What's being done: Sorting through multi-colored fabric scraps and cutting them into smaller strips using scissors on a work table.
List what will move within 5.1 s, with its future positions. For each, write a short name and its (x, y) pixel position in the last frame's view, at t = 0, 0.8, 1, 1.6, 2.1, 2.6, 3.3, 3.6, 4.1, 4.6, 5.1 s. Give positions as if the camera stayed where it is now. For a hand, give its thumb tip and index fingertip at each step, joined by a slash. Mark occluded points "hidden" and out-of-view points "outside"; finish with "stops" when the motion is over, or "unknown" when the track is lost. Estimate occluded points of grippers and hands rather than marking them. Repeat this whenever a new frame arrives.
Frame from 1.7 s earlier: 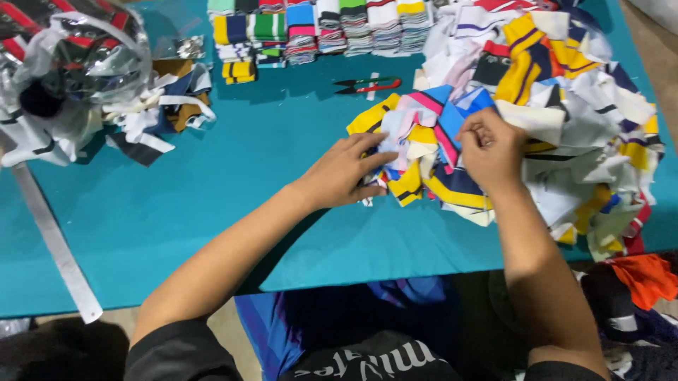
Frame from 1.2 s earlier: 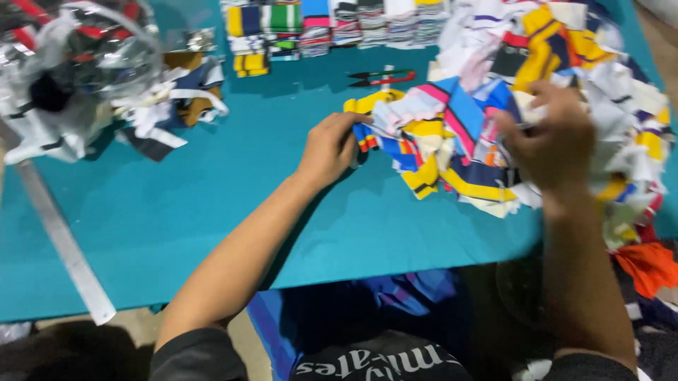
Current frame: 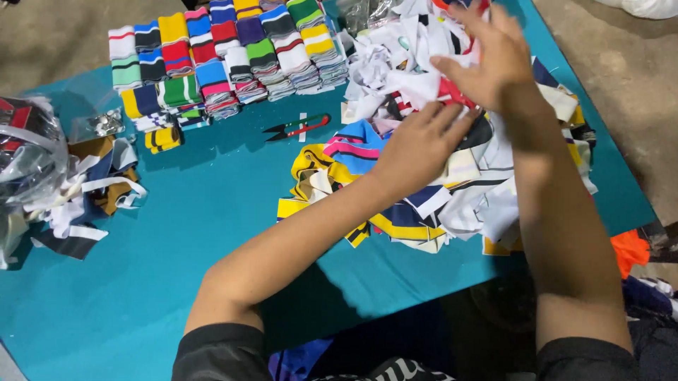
white fabric strip with red stripes: hidden hidden hidden (405, 94) (354, 154) (336, 160) (363, 77) (385, 87) (361, 100) (366, 98) (254, 243)
mint green fabric with black stripe: hidden hidden hidden (387, 93) (364, 139) (374, 174) (418, 123) (439, 119) (379, 141) (391, 144) (359, 138)
left hand: (447, 139)/(468, 111) (406, 56)/(407, 47) (410, 56)/(407, 47) (408, 169)/(409, 158) (332, 239)/(322, 246) (303, 177)/(302, 190) (367, 47)/(377, 48) (375, 97)/(379, 80) (381, 152)/(373, 165) (359, 100)/(358, 104) (228, 239)/(242, 235)
right hand: (438, 64)/(453, 20) (452, 57)/(460, 63) (449, 59)/(464, 69) (452, 59)/(468, 69) (429, 66)/(465, 24) (401, 108)/(376, 102) (459, 89)/(450, 70) (478, 95)/(468, 76) (395, 116)/(389, 93) (390, 120)/(398, 95) (357, 135)/(357, 109)

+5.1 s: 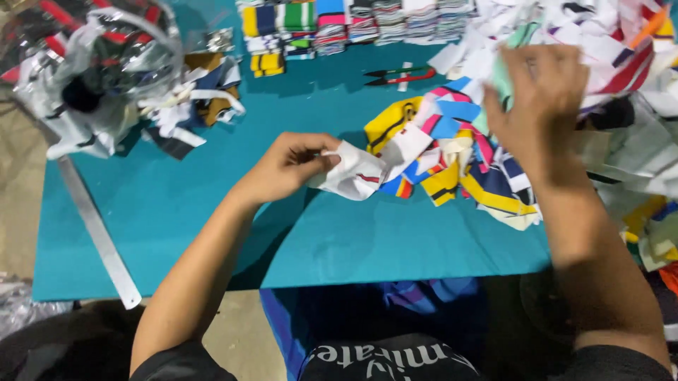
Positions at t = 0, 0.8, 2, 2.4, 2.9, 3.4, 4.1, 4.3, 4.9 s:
white fabric strip with red stripes: (360, 169) (263, 172) (278, 205) (300, 192) (300, 202) (346, 180) (333, 153) (334, 154) (335, 164)
mint green fabric with black stripe: (502, 79) (453, 96) stops
left hand: (338, 159)/(351, 158) (274, 222)/(288, 218) (264, 228)/(267, 203) (266, 194)/(263, 164) (178, 192)/(169, 166) (257, 201)/(262, 198) (254, 191)/(252, 174) (291, 196)/(288, 188) (289, 182)/(282, 179)
right hand: (476, 89)/(491, 56) (328, 177)/(324, 171) (341, 266)/(350, 267) (362, 262)/(367, 267) (433, 189)/(437, 194) (518, 116)/(501, 120) (461, 116)/(437, 123) (460, 114)/(440, 118) (329, 205)/(324, 170)

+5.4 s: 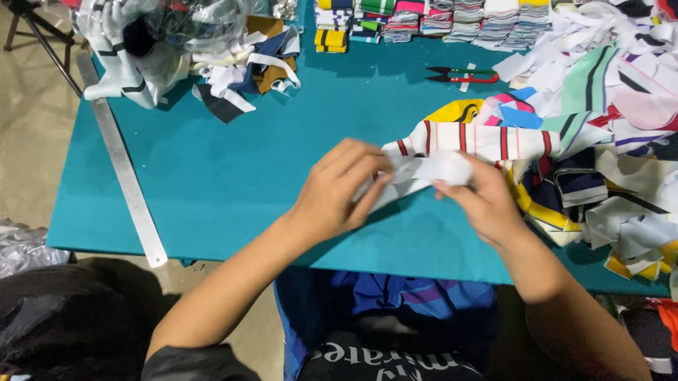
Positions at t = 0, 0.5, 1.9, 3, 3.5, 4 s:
white fabric strip with red stripes: (429, 153) (430, 167) (382, 159) (355, 166) (366, 155) (380, 135)
left hand: (391, 180)/(395, 173) (363, 197)/(363, 170) (288, 146)/(306, 132) (270, 150)/(282, 137) (294, 92)/(307, 77) (341, 129)/(326, 125)
right hand: (442, 183)/(436, 174) (510, 182)/(532, 154) (431, 197)/(426, 187) (424, 172)/(420, 158) (431, 185)/(427, 190) (425, 189)/(444, 195)

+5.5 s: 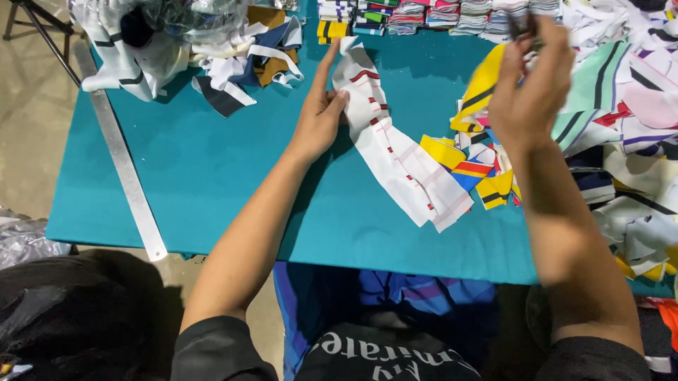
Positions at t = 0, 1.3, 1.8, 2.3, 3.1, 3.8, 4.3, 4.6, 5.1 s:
white fabric strip with red stripes: (394, 148) (400, 146) (397, 151) (399, 148) (374, 136) (375, 139) (372, 123) (370, 123) (378, 127)
red and green thread snips: (523, 32) (428, 111) (403, 146) (407, 132) (402, 152) stops
yellow fabric with black stripe: (480, 90) (463, 111) stops
left hand: (344, 92)/(342, 48) (370, 111)/(383, 114) (384, 116)/(402, 111) (375, 114)/(395, 104) (371, 110)/(386, 111) (357, 118)/(383, 122) (361, 103)/(377, 95) (367, 105)/(382, 95) (377, 112)/(387, 89)
right hand: (510, 45)/(525, 22) (428, 107)/(421, 116) (400, 135)/(386, 136) (405, 125)/(390, 127) (396, 132)/(379, 142) (397, 132)/(378, 136) (398, 139)/(378, 145) (393, 133)/(376, 141) (395, 130)/(376, 139)

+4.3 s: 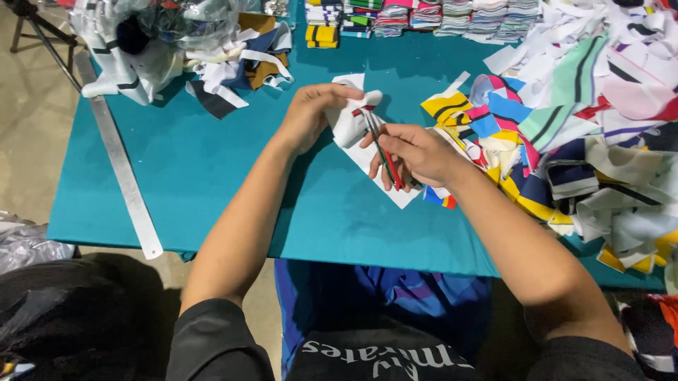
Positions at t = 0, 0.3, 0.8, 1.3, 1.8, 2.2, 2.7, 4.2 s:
left hand: (347, 103)/(363, 94) (353, 104)/(366, 94) (362, 111)/(370, 88) (356, 94)/(375, 95) (348, 101)/(366, 105) (369, 112)/(376, 98) (375, 120)/(382, 89) (381, 124)/(383, 84)
right hand: (382, 136)/(364, 142) (378, 131)/(363, 139) (380, 127)/(363, 137) (383, 127)/(364, 140) (379, 129)/(364, 143) (381, 125)/(364, 136) (384, 120)/(377, 139) (383, 122)/(382, 141)

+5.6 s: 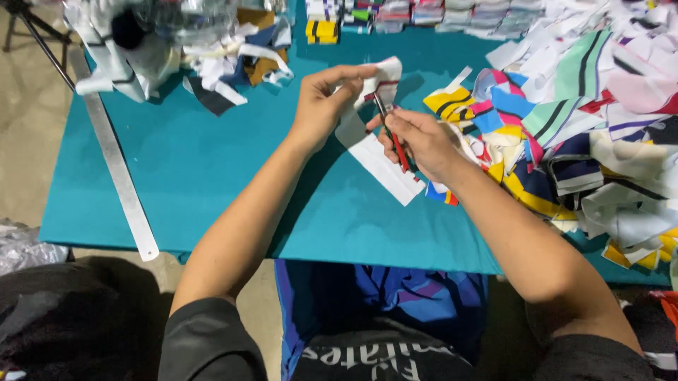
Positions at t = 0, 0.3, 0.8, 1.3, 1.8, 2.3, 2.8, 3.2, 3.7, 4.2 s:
left hand: (359, 83)/(374, 74) (361, 84)/(379, 76) (362, 93)/(383, 82) (356, 109)/(382, 98) (352, 103)/(376, 98) (355, 97)/(373, 83) (367, 99)/(378, 83) (375, 108)/(376, 81) (381, 113)/(378, 77) (382, 115)/(380, 77)
right hand: (387, 118)/(371, 127) (395, 113)/(372, 120) (394, 108)/(383, 133) (389, 110)/(381, 133) (389, 109)/(385, 136) (385, 111)/(383, 134) (385, 113)/(377, 126) (388, 113)/(379, 123) stops

